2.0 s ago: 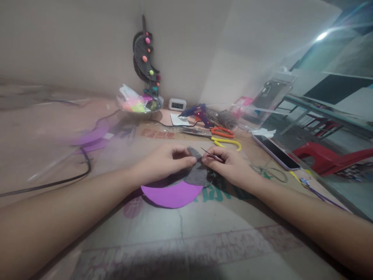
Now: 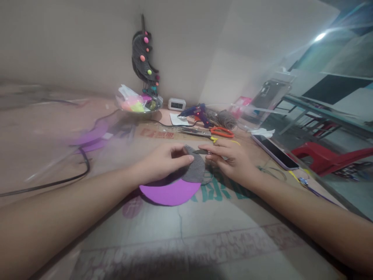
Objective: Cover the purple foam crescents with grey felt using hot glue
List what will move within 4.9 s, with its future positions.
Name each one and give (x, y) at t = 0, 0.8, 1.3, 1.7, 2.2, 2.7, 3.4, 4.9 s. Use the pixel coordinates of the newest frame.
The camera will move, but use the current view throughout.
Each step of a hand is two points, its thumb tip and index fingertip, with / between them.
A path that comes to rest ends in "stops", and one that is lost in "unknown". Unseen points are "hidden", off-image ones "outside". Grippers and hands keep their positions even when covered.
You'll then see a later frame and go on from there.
purple foam and grey felt crescent piece: (184, 180) (184, 179) (184, 179) (184, 176) (183, 172) (183, 175) (182, 156) (181, 151)
small metal snips: (203, 152) (204, 151) (205, 151) (207, 147) (209, 139) (200, 144) hidden (155, 131)
left hand: (195, 158)/(191, 164) (195, 157)/(190, 164) (194, 157)/(190, 164) (193, 153)/(191, 161) (189, 149)/(187, 154) (192, 154)/(191, 158) (181, 134)/(175, 144) (185, 137)/(177, 147)
right hand: (208, 156)/(199, 147) (210, 156)/(201, 147) (209, 155)/(200, 148) (210, 152)/(203, 142) (212, 145)/(207, 129) (208, 145)/(201, 138) (207, 131)/(204, 139) (193, 118)/(197, 117)

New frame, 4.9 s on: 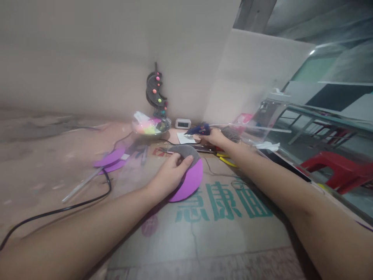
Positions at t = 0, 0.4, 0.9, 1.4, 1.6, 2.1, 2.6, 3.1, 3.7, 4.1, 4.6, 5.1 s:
blue hot glue gun: (200, 130) (221, 127) (233, 152) (229, 159) (228, 160) (229, 158) (228, 158) (229, 159) (229, 158) (229, 158) (238, 140) (206, 126)
left hand: (193, 156)/(187, 165) (192, 156)/(190, 161) (187, 153)/(181, 162) (188, 153)/(182, 161) (188, 153)/(182, 161) (187, 153)/(183, 160) (187, 153)/(181, 162) (188, 153)/(182, 162) (188, 153)/(181, 162) (188, 153)/(180, 163) (190, 155)/(180, 165) (192, 156)/(181, 167)
right hand: (198, 136)/(203, 134) (214, 134)/(214, 139) (225, 158)/(223, 165) (223, 164)/(222, 167) (222, 165)/(222, 168) (222, 164)/(223, 167) (222, 164)/(223, 169) (222, 164)/(222, 166) (222, 164)/(220, 164) (222, 164)/(222, 165) (235, 144)/(228, 157) (204, 131)/(205, 131)

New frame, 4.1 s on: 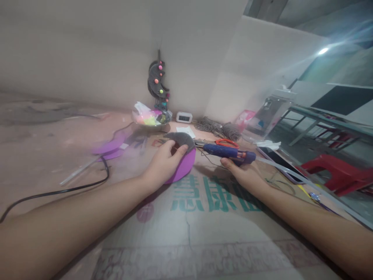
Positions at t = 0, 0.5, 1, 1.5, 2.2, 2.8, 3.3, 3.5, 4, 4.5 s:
purple foam and grey felt crescent piece: (186, 156) (189, 158) (190, 160) (189, 160) (190, 161) (191, 167) (191, 169) (191, 170) (194, 159) (203, 153)
blue hot glue gun: (228, 152) (238, 135) (207, 120) (201, 125) stops
left hand: (187, 145)/(179, 155) (189, 147)/(179, 157) (191, 149)/(179, 159) (190, 148)/(180, 158) (191, 150)/(183, 160) (194, 155)/(182, 165) (196, 156)/(184, 166) (197, 157)/(183, 167) (193, 148)/(186, 160) (195, 150)/(192, 163)
right hand: (220, 158)/(220, 160) (235, 139)/(227, 152) (205, 126)/(206, 126) (201, 131)/(203, 132) (208, 158)/(205, 149) (208, 157)/(209, 162) (209, 156)/(211, 160) (209, 156)/(210, 160) (206, 165)/(208, 164) (219, 162)/(222, 168)

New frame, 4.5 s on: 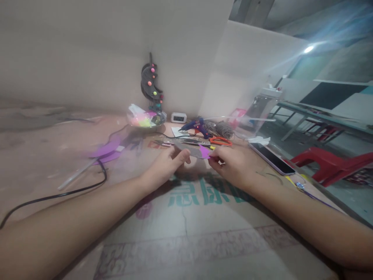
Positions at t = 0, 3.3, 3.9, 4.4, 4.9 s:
purple foam and grey felt crescent piece: (197, 151) (180, 102) (192, 151) (193, 152) (183, 143)
blue hot glue gun: (196, 125) (196, 125) (196, 125) (210, 124) (230, 121)
left hand: (189, 149)/(187, 161) (166, 106)/(163, 117) (184, 150)/(179, 159) (183, 151)/(178, 160) (176, 142)/(175, 148)
right hand: (212, 158)/(215, 164) (234, 151)/(230, 154) (205, 135)/(208, 127) unknown

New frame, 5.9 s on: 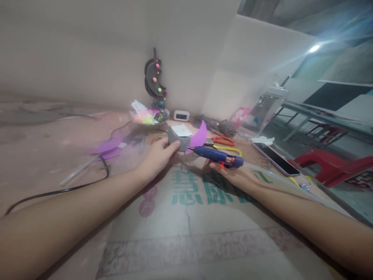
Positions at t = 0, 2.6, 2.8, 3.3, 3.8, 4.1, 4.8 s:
purple foam and grey felt crescent piece: (189, 142) (192, 159) (191, 150) (200, 151) (209, 150) (210, 149) (184, 170)
blue hot glue gun: (217, 156) (220, 150) (221, 150) (232, 146) (247, 143) stops
left hand: (181, 142)/(180, 149) (179, 159)/(178, 153) (179, 157)/(176, 152) (185, 157)/(186, 149) (193, 156)/(193, 150) (195, 162)/(192, 162) (180, 187)/(187, 182)
right hand: (209, 163)/(208, 163) (211, 156)/(213, 160) (213, 156)/(212, 161) (221, 152)/(215, 152) (230, 148)/(222, 149) (228, 151)/(217, 151) (230, 147)/(227, 146)

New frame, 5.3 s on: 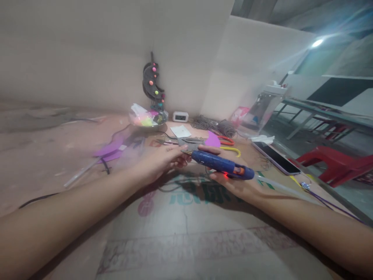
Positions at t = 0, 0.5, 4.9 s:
purple foam and grey felt crescent piece: (204, 144) (187, 143) (188, 144)
blue hot glue gun: (221, 165) (220, 150) (217, 151)
left hand: (188, 149)/(189, 157) (176, 144)/(174, 150) (177, 144)/(172, 153)
right hand: (209, 173)/(209, 171) (212, 158)/(211, 160) (209, 155)/(211, 156)

